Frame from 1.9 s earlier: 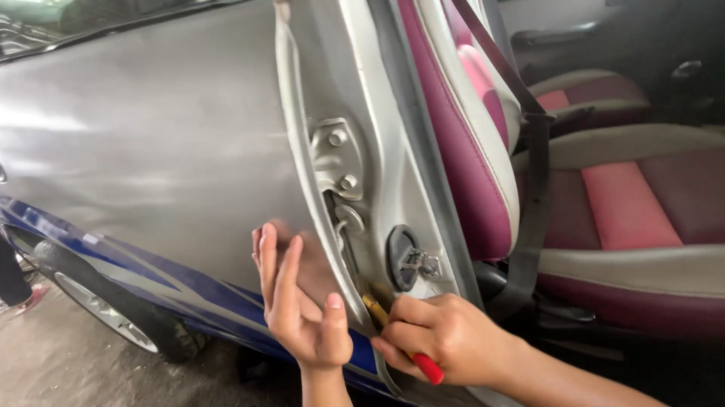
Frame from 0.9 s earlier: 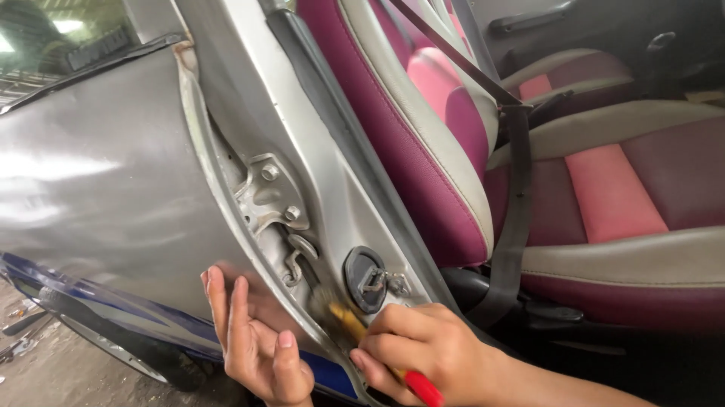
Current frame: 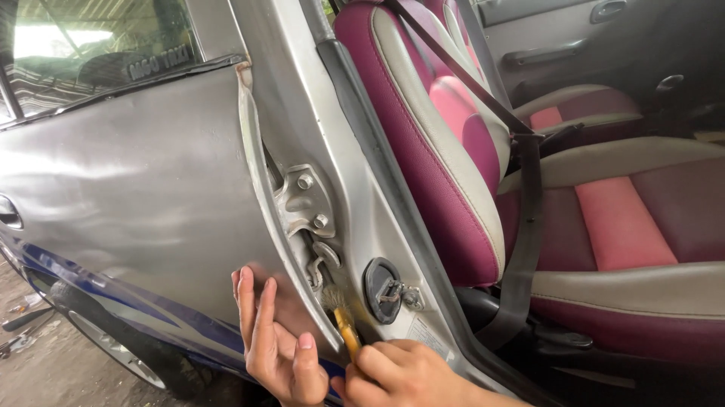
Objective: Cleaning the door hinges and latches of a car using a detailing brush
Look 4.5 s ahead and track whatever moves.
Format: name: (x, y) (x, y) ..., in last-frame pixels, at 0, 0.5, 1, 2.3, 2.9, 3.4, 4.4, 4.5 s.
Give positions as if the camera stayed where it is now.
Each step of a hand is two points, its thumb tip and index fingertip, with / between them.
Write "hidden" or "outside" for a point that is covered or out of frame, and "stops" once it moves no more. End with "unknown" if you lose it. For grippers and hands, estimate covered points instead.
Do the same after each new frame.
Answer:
yellow brush with red handle tip: (353, 344) (379, 341) (368, 350) (375, 351) (395, 313) (397, 321) (396, 334) (395, 341)
right hand: (335, 378)/(363, 382) (361, 359)/(372, 348) (370, 382)/(387, 392) (365, 351)/(374, 359) (385, 322)/(392, 319) (386, 323)/(396, 321) (384, 337)/(397, 334) (381, 353)/(395, 352)

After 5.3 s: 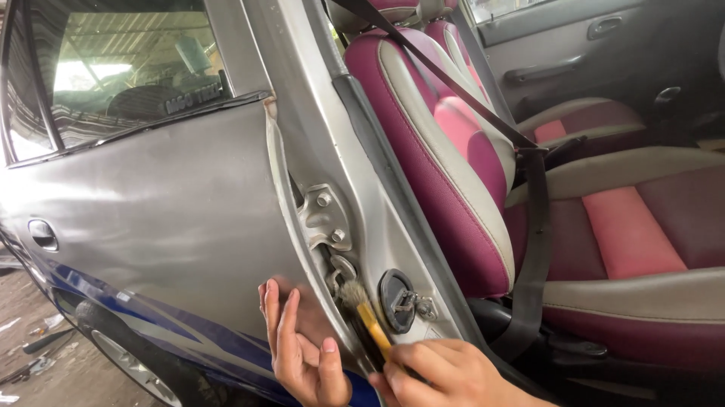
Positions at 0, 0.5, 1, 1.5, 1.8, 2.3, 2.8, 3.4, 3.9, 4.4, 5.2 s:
yellow brush with red handle tip: (377, 333) (382, 343) (382, 362) (404, 370) (416, 377) (413, 362) (393, 390) (399, 354) (407, 347) (415, 339) (409, 347)
right hand: (373, 371)/(397, 372) (374, 371)/(399, 379) (374, 387)/(407, 398) (385, 380)/(403, 380) (387, 382)/(412, 385) (390, 367)/(415, 371) (375, 391)/(391, 385) (386, 371)/(402, 358) (392, 363)/(405, 346) (395, 352)/(409, 341) (396, 353)/(412, 345)

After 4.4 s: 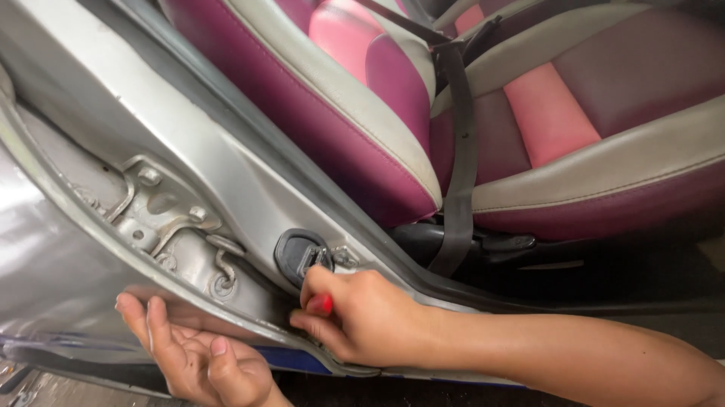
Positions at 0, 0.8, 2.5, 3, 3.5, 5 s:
yellow brush with red handle tip: (318, 306) (320, 313) (308, 316) (307, 328) (301, 327) (315, 317)
right hand: (297, 328)/(312, 310) (307, 324)/(322, 310) (307, 326)/(313, 308) (311, 342)/(312, 325) (304, 335)/(312, 325) (307, 331)/(319, 315)

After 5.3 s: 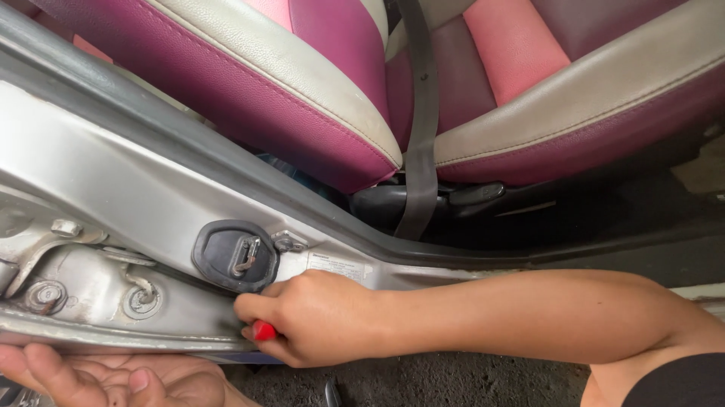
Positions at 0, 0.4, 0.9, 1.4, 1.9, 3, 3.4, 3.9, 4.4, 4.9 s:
yellow brush with red handle tip: (262, 330) (272, 330) (265, 334) (256, 336) (257, 333) (290, 332) (307, 323) (283, 330) (277, 318) (275, 329)
left hand: (127, 388)/(32, 361) (133, 385)/(35, 358) (134, 387)/(36, 357) (139, 385)/(55, 355) (136, 383)/(33, 357) outside/(16, 371) outside/(19, 370) outside/(10, 374) (135, 379)/(38, 356) (141, 377)/(37, 357)
right hand: (258, 339)/(266, 323) (257, 342)/(279, 326) (268, 348)/(272, 324) (258, 347)/(266, 320) (244, 336)/(264, 323) (260, 349)/(290, 352) (282, 345)/(316, 339) (256, 353)/(268, 351) (250, 334)/(290, 328) (243, 348)/(290, 335)

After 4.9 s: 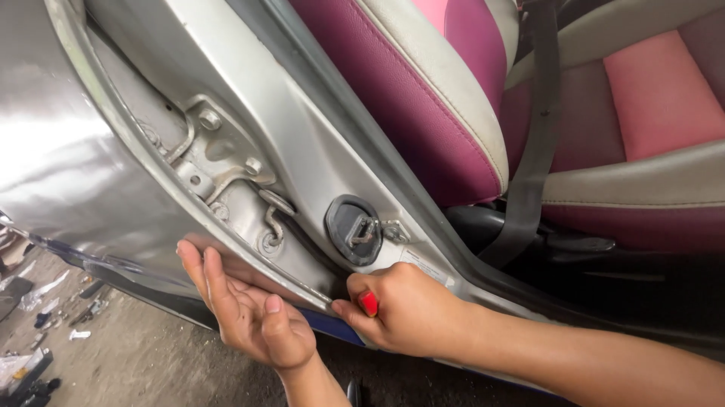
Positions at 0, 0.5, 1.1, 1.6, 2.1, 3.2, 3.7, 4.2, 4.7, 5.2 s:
yellow brush with red handle tip: (366, 302) (366, 307) (370, 303) (371, 306) (364, 298) (365, 311) (487, 263) (493, 287) (499, 310) (420, 312)
left hand: (271, 299)/(210, 256) (271, 301)/(209, 258) (270, 303)/(209, 259) (273, 301)/(211, 257) (282, 297)/(211, 256) (259, 302)/(205, 258) (269, 301)/(212, 261) (287, 284)/(182, 274) (303, 275)/(234, 274) (336, 311)/(251, 298)
right hand: (336, 308)/(377, 311) (344, 306)/(376, 308) (346, 304)/(378, 308) (344, 308)/(372, 310) (344, 306)/(371, 308) (338, 307)/(364, 309) (438, 284)/(493, 282) unknown

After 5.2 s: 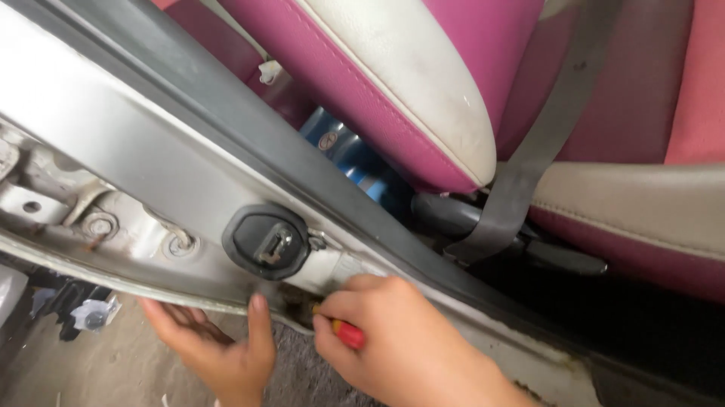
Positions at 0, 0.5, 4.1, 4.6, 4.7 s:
yellow brush with red handle tip: (328, 322) (353, 317) (317, 305) (371, 335) (366, 338)
left hand: (253, 303)/(147, 293) (277, 331)/(219, 321) (314, 280)/(325, 306) (285, 323)/(228, 308) (284, 322)/(231, 308)
right hand: (321, 327)/(346, 343) (357, 324)/(363, 319) (299, 312)/(335, 329) (367, 347)/(369, 343) (360, 350)/(363, 343)

